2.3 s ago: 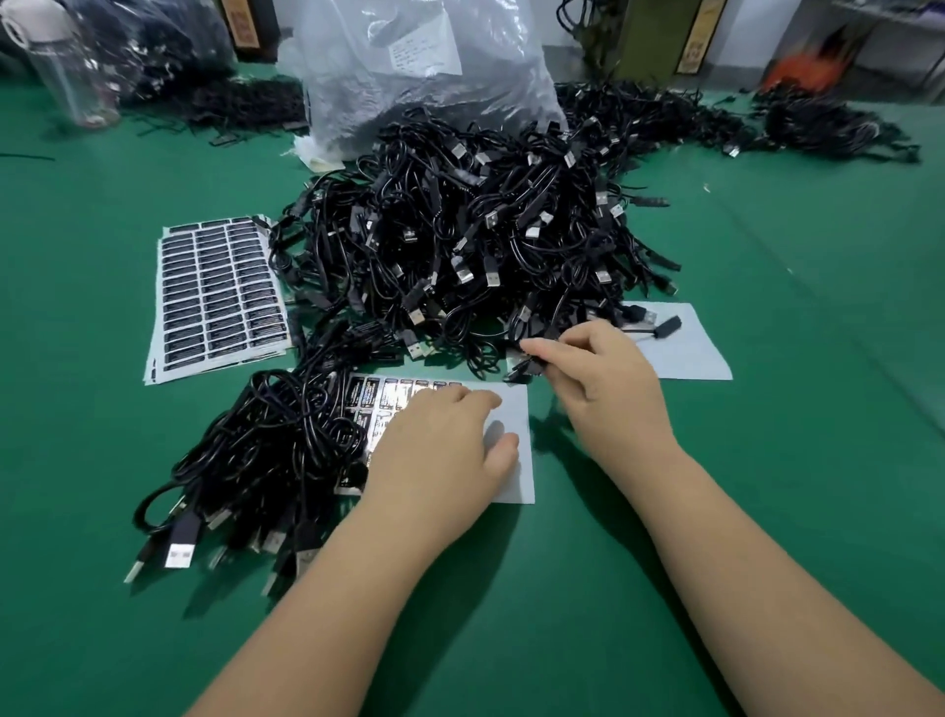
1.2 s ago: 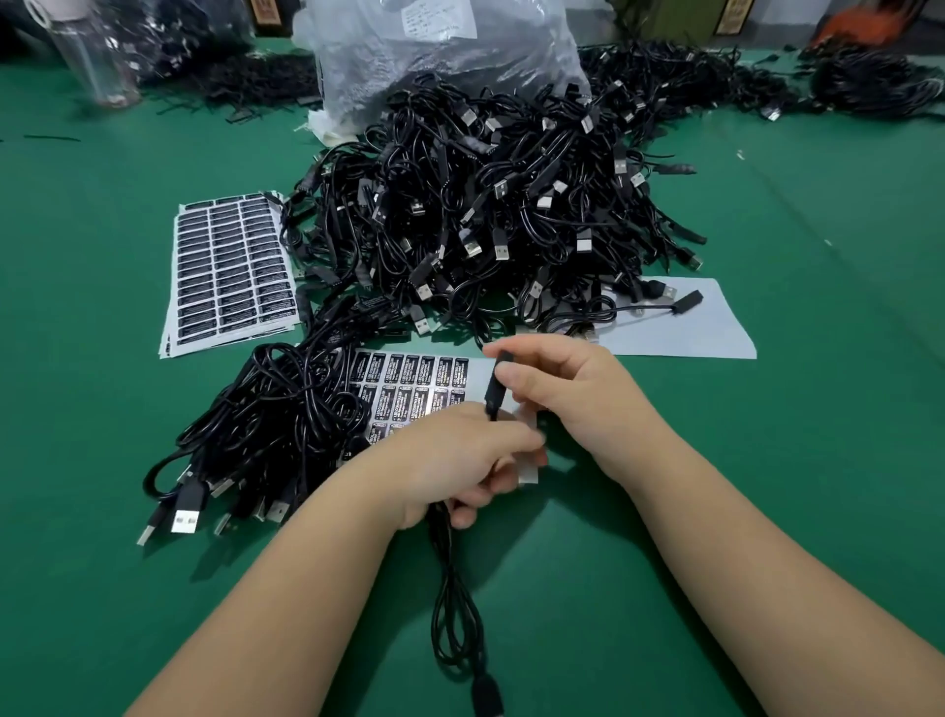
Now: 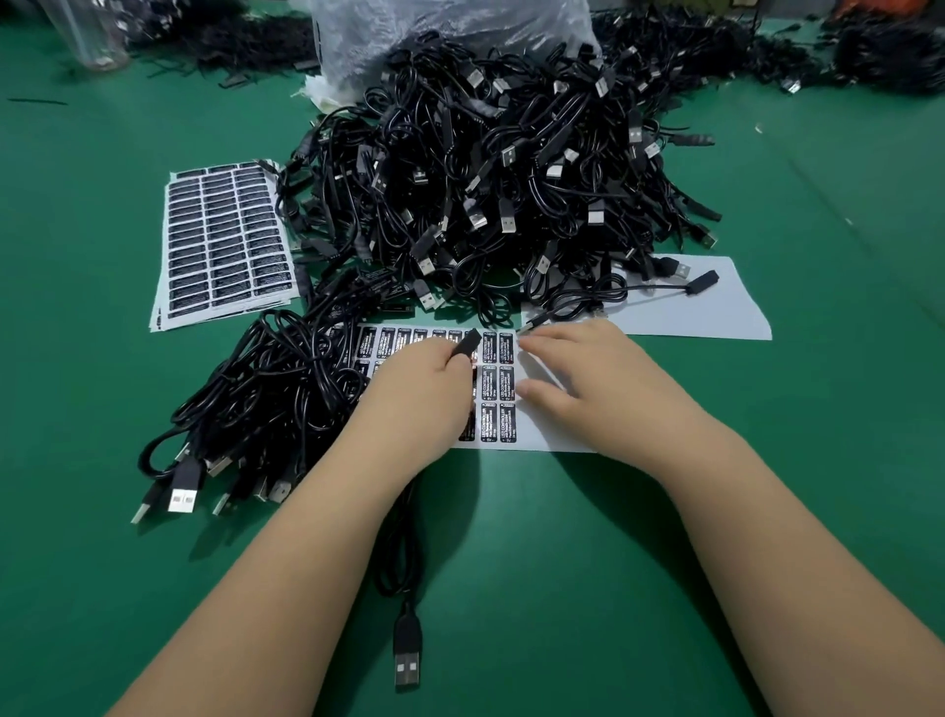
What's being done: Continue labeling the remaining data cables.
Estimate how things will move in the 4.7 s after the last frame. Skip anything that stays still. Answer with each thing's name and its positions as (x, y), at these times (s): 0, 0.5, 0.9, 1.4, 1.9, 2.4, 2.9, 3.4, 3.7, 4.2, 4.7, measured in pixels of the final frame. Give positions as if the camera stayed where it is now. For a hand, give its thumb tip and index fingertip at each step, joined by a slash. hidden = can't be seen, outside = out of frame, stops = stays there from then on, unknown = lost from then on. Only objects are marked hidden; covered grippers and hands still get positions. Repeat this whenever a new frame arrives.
black bundled USB cable: (402, 517) (407, 551) (406, 553) (404, 536) (439, 512) (440, 516) (441, 518) (441, 516) (447, 512) (448, 512) (451, 505)
partly used label sheet: (480, 389) (481, 410) (481, 408) (491, 416) stops
small black printed label: (506, 349) (506, 349) (515, 366) (521, 334) (530, 327) (524, 337) (529, 342) (526, 342) stops
left hand: (457, 351)/(462, 389) (480, 356)/(478, 392) (477, 353)/(479, 382) (471, 360)/(492, 382) (515, 354)/(517, 327) (519, 356)/(509, 341) (523, 358)/(514, 336) (522, 356)/(513, 337) (509, 342)/(524, 340) (511, 346)/(525, 343) (507, 342)/(525, 328)
right hand: (508, 375)/(506, 332) (513, 356)/(515, 343) (516, 342)/(508, 340) (535, 327)/(529, 331) (558, 316)/(552, 316) (542, 324)/(547, 330) (533, 326)/(540, 332) (531, 327)/(531, 337) (526, 327)/(526, 333) (526, 330)/(536, 314) (523, 319)/(510, 312)

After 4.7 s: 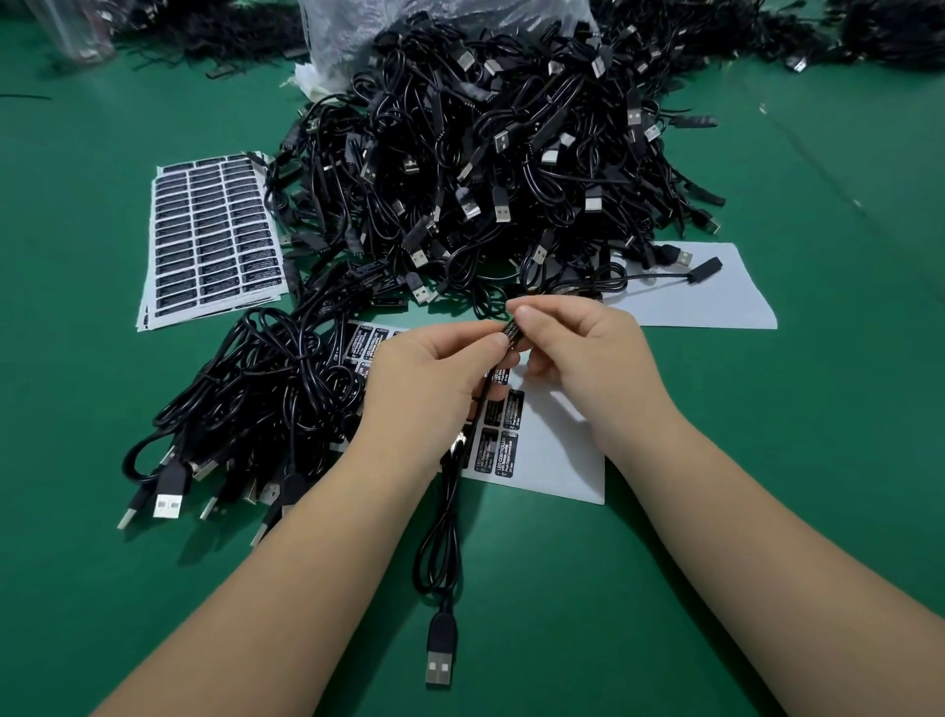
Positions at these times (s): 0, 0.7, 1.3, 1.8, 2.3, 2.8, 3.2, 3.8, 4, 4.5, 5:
black bundled USB cable: (444, 506) (446, 508) (444, 493) (341, 413) (369, 407) stops
black bundled USB cable: (585, 279) (585, 279) (585, 279) (585, 279) (585, 279) (585, 279) (585, 279) (578, 281) (580, 284) (552, 296) (572, 329)
partly used label sheet: (486, 415) (486, 415) (486, 415) (472, 411) (483, 383) (487, 386) (486, 384) (476, 388) stops
small black printed label: (512, 409) (512, 409) (512, 409) (512, 409) (512, 409) (520, 381) (540, 358) (642, 217) (658, 207) (701, 181) (750, 151)
left hand: (502, 336)/(519, 320) (517, 346)/(539, 306) (493, 328)/(472, 390) (354, 329)/(318, 300) (542, 389)/(488, 304) (537, 409)/(481, 324) (535, 413)/(482, 324) (540, 309)/(530, 303) (523, 294)/(511, 298) (550, 325)/(512, 355) (540, 370)/(510, 325)
right hand: (517, 311)/(504, 304) (517, 307)/(511, 309) (548, 291)/(528, 287) (488, 384)/(498, 358) (516, 358)/(512, 353) (511, 349)/(504, 348) (526, 332)/(525, 350) (661, 236)/(633, 222) (639, 255)/(662, 224) (586, 258)/(700, 166) (613, 274)/(721, 166)

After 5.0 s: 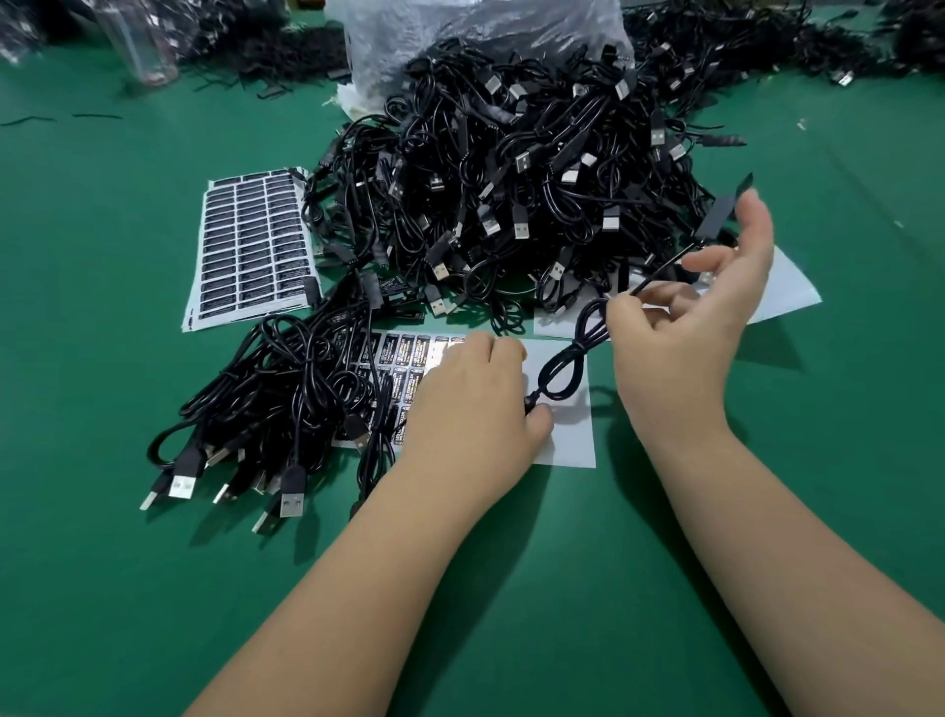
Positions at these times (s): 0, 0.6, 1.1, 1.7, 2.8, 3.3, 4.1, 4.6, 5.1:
black bundled USB cable: (582, 346) (496, 415) (475, 424) (505, 340) (488, 339) (491, 340) (499, 339) (500, 340) (512, 337)
small black printed label: (744, 185) (597, 206) (584, 221) hidden (535, 329) (540, 327) (535, 329) (545, 320) (543, 324)
left hand: (550, 384)/(523, 339) (510, 292)/(530, 293) (496, 317)/(497, 291) (531, 340)/(532, 307) (527, 338)/(517, 303) (527, 338)/(520, 305) (533, 338)/(527, 309) (529, 339)/(543, 325) (535, 339)/(548, 310)
right hand: (625, 294)/(734, 191) (512, 363)/(609, 209) (519, 348)/(605, 215) (549, 316)/(627, 245) (560, 308)/(562, 311) (550, 306)/(558, 313) (549, 308)/(584, 291) (516, 326)/(538, 299) (567, 299)/(544, 296)

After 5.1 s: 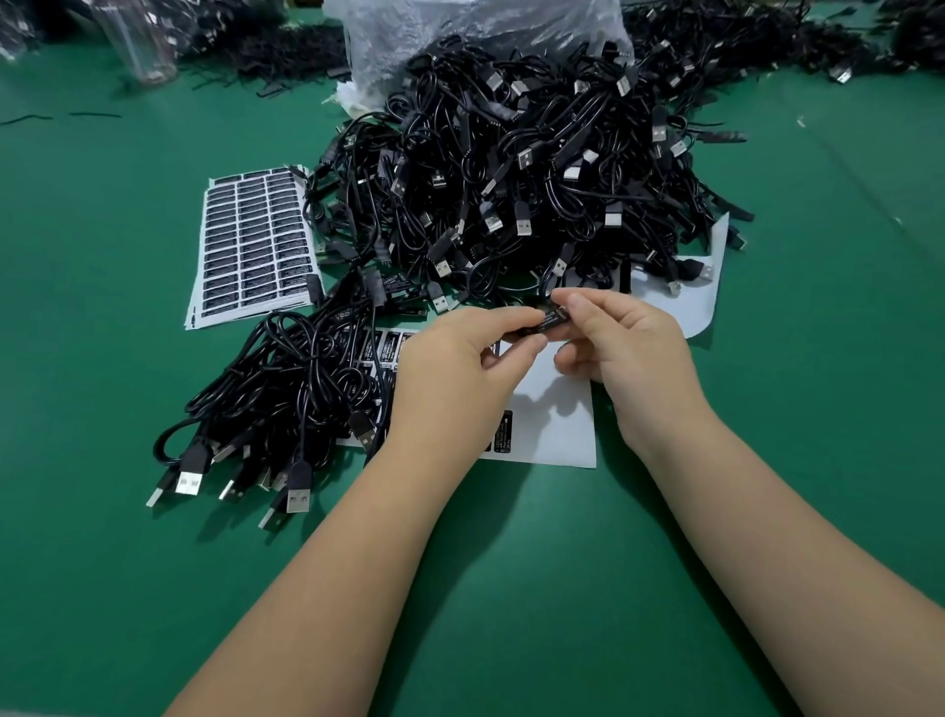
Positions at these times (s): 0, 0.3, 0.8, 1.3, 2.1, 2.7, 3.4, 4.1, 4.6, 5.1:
black bundled USB cable: (517, 333) (453, 332) (379, 429) hidden hidden hidden hidden hidden hidden hidden
black bundled USB cable: hidden hidden hidden hidden hidden hidden hidden (509, 92) (510, 308) (498, 354)
partly used label sheet: (487, 399) (487, 399) (487, 399) (474, 395) (468, 389) (472, 384) (481, 387) stops
small black printed label: (503, 432) (503, 432) (503, 432) (503, 432) (495, 414) (492, 410) (591, 297) (585, 294) (636, 264) (580, 291)
left hand: (539, 335)/(552, 306) (498, 301)/(499, 302) (384, 324)/(342, 308) (519, 428)/(509, 339) (496, 417)/(485, 377) (471, 387)/(480, 392) (489, 380)/(498, 350) (525, 47)/(517, 74) (511, 322)/(491, 341) (486, 286)/(511, 313)
right hand: (570, 295)/(548, 292) (534, 320)/(518, 328) (522, 341)/(508, 345) (503, 414)/(500, 372) (492, 401)/(484, 382) (495, 394)/(484, 385) (603, 299)/(591, 316) (581, 301)/(567, 311) (614, 278)/(607, 287) (576, 292)/(588, 311)

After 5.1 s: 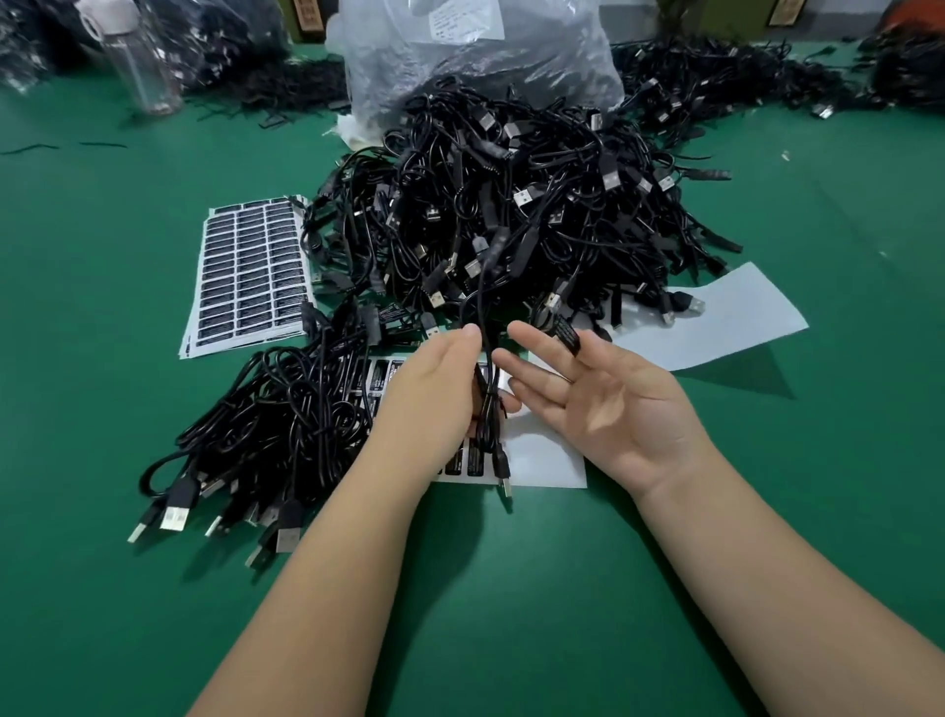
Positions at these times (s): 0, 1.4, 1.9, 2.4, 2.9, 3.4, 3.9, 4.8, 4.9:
black bundled USB cable: (489, 387) (482, 361) (481, 353) (468, 377) (464, 390) stops
small black printed label: (565, 334) (590, 323) (577, 333) (518, 372) (517, 389) stops
left hand: (477, 320)/(502, 346) (510, 348)/(515, 323) (512, 358)/(521, 326) (510, 382)/(506, 353) (511, 400)/(519, 374) (512, 400)/(517, 372) (515, 399)/(518, 371) (515, 395)/(529, 375) (516, 391)/(530, 375)
right hand: (563, 331)/(576, 349) (587, 323)/(579, 339) (573, 334)/(562, 349) (534, 370)/(524, 372) (522, 380)/(522, 389) stops

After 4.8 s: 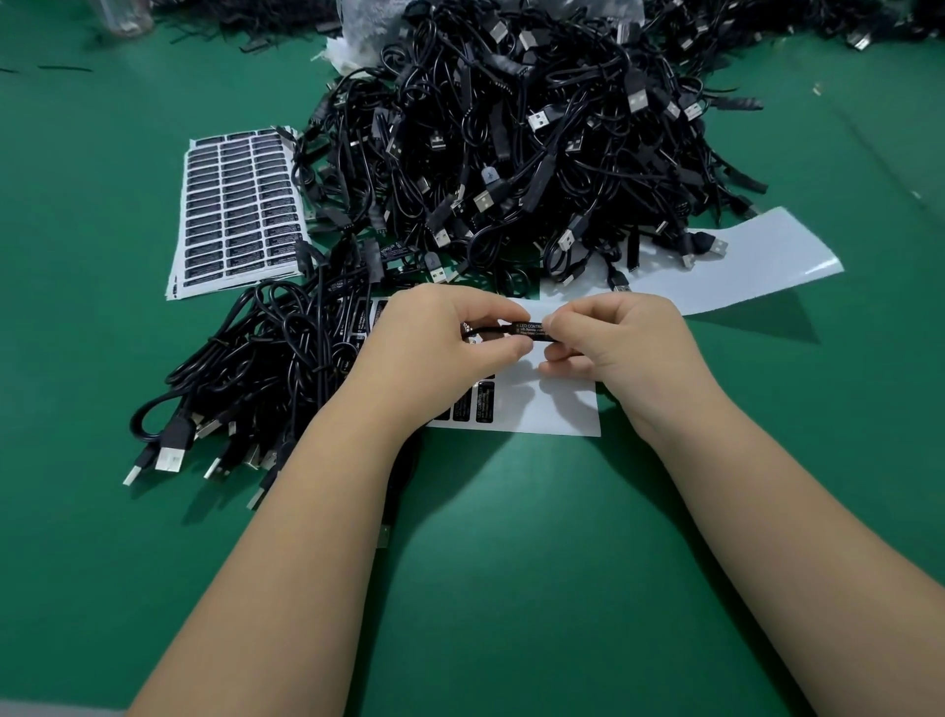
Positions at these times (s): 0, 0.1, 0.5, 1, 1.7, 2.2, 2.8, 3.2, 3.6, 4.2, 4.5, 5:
black bundled USB cable: (480, 331) (480, 330) (482, 326) (481, 316) (497, 305) (496, 321) (508, 313) (510, 330) (505, 331) (379, 401) (381, 414) hidden
partly used label sheet: (486, 374) (486, 374) (486, 374) (486, 374) (486, 374) (486, 374) (486, 374) (486, 374) (486, 374) (486, 374) (486, 374) (463, 366)
small black printed label: (530, 330) (530, 328) (537, 323) (542, 306) (549, 289) (553, 292) (563, 290) (562, 299) hidden hidden hidden hidden
left hand: (528, 336)/(544, 315) (529, 332)/(546, 315) (529, 330)/(536, 298) (525, 315)/(531, 285) (547, 303)/(558, 285) (531, 312)/(546, 281) (537, 308)/(548, 300) (559, 317)/(566, 290) (547, 324)/(561, 308) (364, 235)/(327, 235) (397, 285)/(345, 212) (483, 327)/(462, 296)
right hand: (540, 322)/(534, 332) (538, 320)/(533, 331) (546, 313)/(540, 316) (568, 290)/(581, 263) (551, 288)/(544, 268) (572, 277)/(542, 273) (541, 285)/(534, 294) (578, 279)/(547, 267) (551, 288)/(545, 278) (526, 309)/(507, 313) (522, 332)/(503, 322) (510, 326)/(514, 301)

